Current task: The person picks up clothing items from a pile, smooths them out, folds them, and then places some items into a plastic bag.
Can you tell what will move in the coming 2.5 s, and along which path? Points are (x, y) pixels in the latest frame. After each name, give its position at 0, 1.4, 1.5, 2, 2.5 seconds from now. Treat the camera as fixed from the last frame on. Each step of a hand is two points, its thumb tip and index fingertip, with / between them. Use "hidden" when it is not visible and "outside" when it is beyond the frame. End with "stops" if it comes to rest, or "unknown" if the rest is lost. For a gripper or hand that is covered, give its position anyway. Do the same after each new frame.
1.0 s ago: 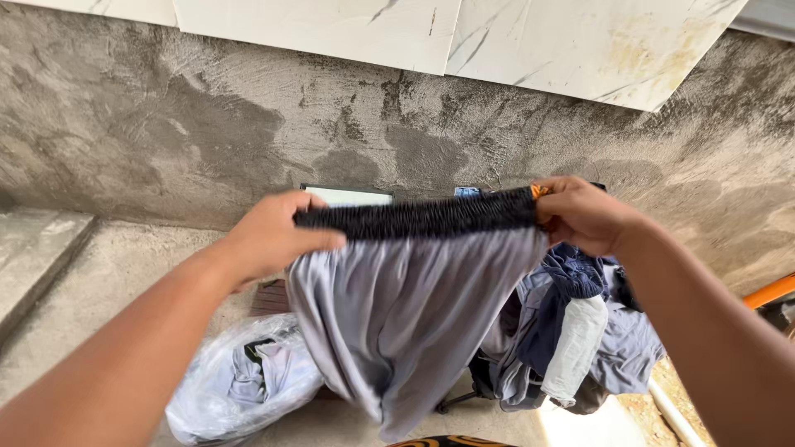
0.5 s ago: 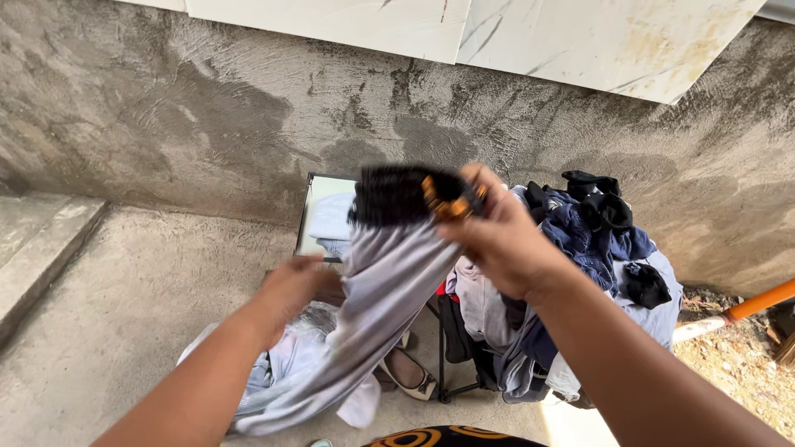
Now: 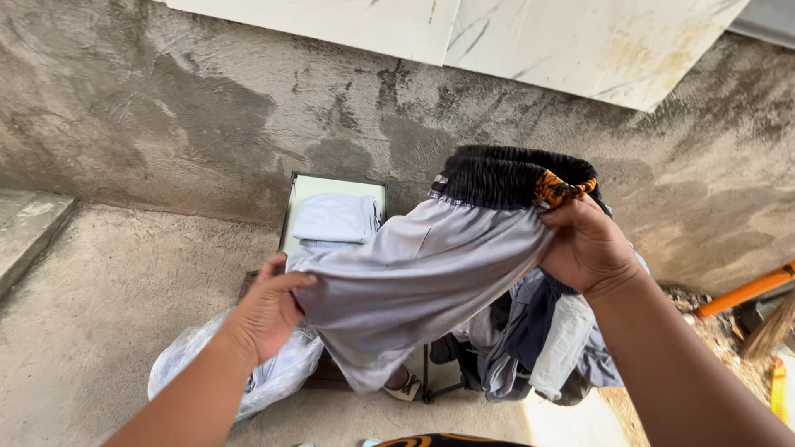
light gray shorts with black waistband: (429, 267) (399, 303) (384, 294) (289, 313) (270, 325)
left hand: (323, 278)/(304, 251) (407, 268)/(411, 258) (394, 246)/(393, 235) (209, 333)/(226, 354) (231, 281)/(279, 293)
right hand: (545, 221)/(523, 176) (437, 337)/(429, 288) (419, 322)/(411, 304) (321, 300)/(291, 295) (364, 262)/(342, 247)

